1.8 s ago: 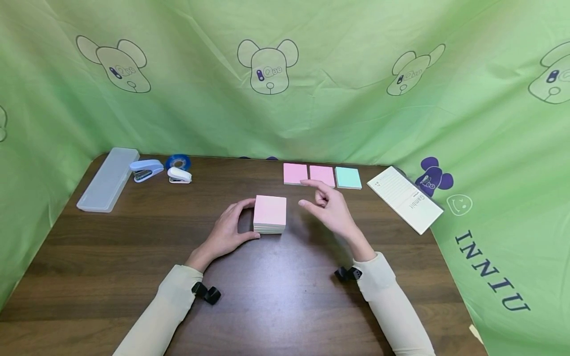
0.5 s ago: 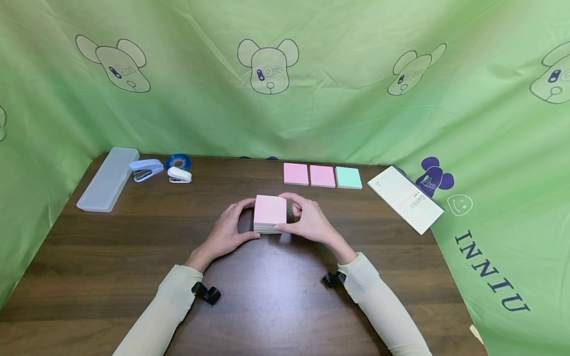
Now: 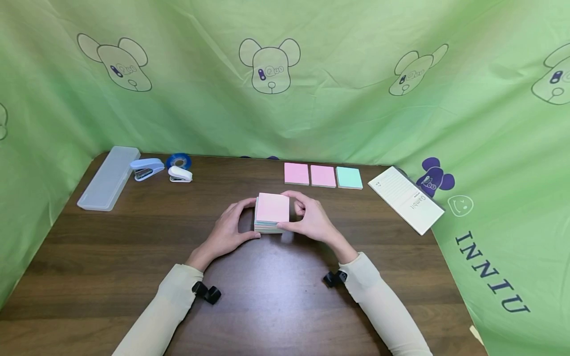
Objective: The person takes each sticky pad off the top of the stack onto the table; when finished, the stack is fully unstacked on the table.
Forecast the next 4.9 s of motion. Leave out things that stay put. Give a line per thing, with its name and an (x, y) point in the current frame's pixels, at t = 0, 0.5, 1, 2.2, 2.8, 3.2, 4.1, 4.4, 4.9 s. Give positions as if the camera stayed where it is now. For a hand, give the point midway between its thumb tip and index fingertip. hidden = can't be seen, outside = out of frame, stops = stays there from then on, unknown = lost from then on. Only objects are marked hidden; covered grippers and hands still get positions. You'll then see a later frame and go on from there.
light pink sticky note pad: (273, 208) (284, 201) (297, 195) (299, 202) (298, 200) stops
right hand: (283, 212) (293, 205) (308, 200) (309, 202) (308, 202) (308, 201) (307, 198) (304, 196) (290, 206)

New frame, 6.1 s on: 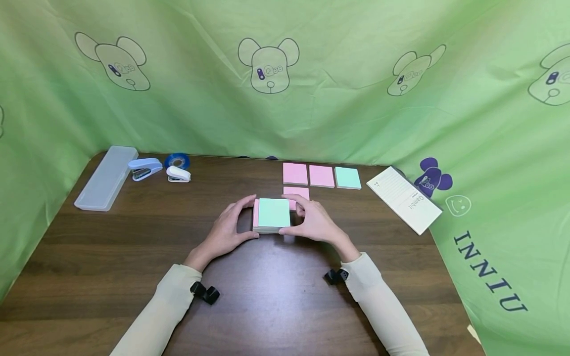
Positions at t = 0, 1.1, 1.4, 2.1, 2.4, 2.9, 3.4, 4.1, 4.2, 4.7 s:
mint green sticky note pad: (274, 213) (286, 208) (297, 203) (315, 199) (320, 198) stops
right hand: (285, 215) (297, 213) (308, 208) (324, 203) (331, 202) stops

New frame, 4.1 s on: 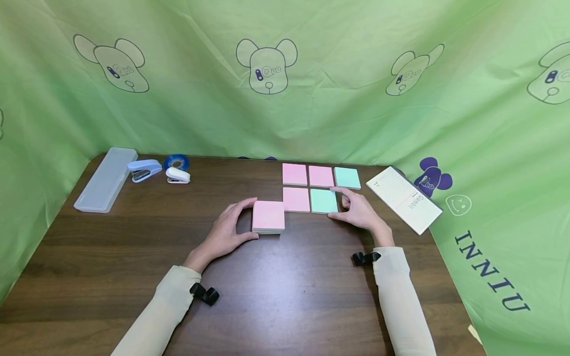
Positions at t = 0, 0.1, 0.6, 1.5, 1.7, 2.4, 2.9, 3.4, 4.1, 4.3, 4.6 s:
pale pink sticky note pad: (268, 215) (268, 215) (268, 215) (268, 215) (268, 215) (268, 215) (269, 214) (274, 216) (277, 216) (278, 214) (287, 209)
right hand: (334, 203) (334, 203) (333, 202) (319, 200) (315, 201) (291, 212) (279, 218) (283, 220) (287, 221) (289, 218) (299, 213)

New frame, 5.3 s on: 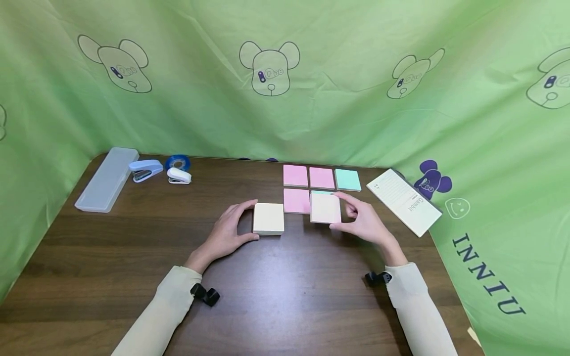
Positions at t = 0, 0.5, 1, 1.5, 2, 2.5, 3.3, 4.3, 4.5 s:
pale pink sticky note pad: (325, 208) (342, 207) (355, 206) stops
right hand: (336, 213) (354, 212) (365, 209) (366, 210) (368, 211) (366, 206) (364, 205) (321, 210) (312, 213)

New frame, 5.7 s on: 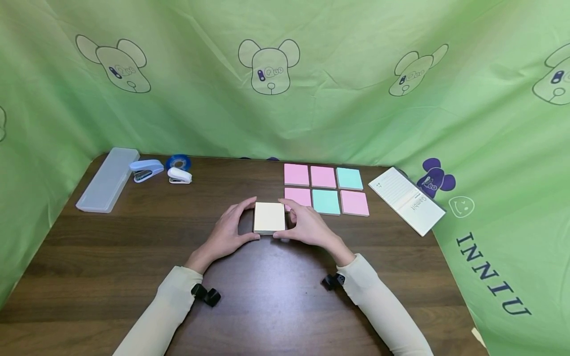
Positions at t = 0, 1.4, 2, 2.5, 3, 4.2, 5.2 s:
pale yellow sticky note pad: (269, 217) (280, 220) (293, 222) (303, 225) (300, 232) (300, 229) (293, 230)
right hand: (279, 218) (289, 225) (302, 226) (313, 229) (310, 234) (309, 232) (302, 226)

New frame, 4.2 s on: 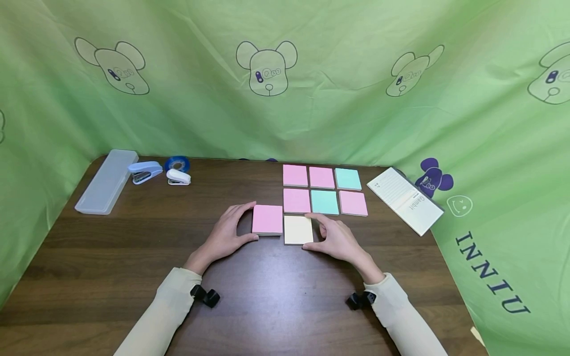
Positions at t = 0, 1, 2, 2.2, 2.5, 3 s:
right hand: (307, 233) (301, 226) (277, 220) stops

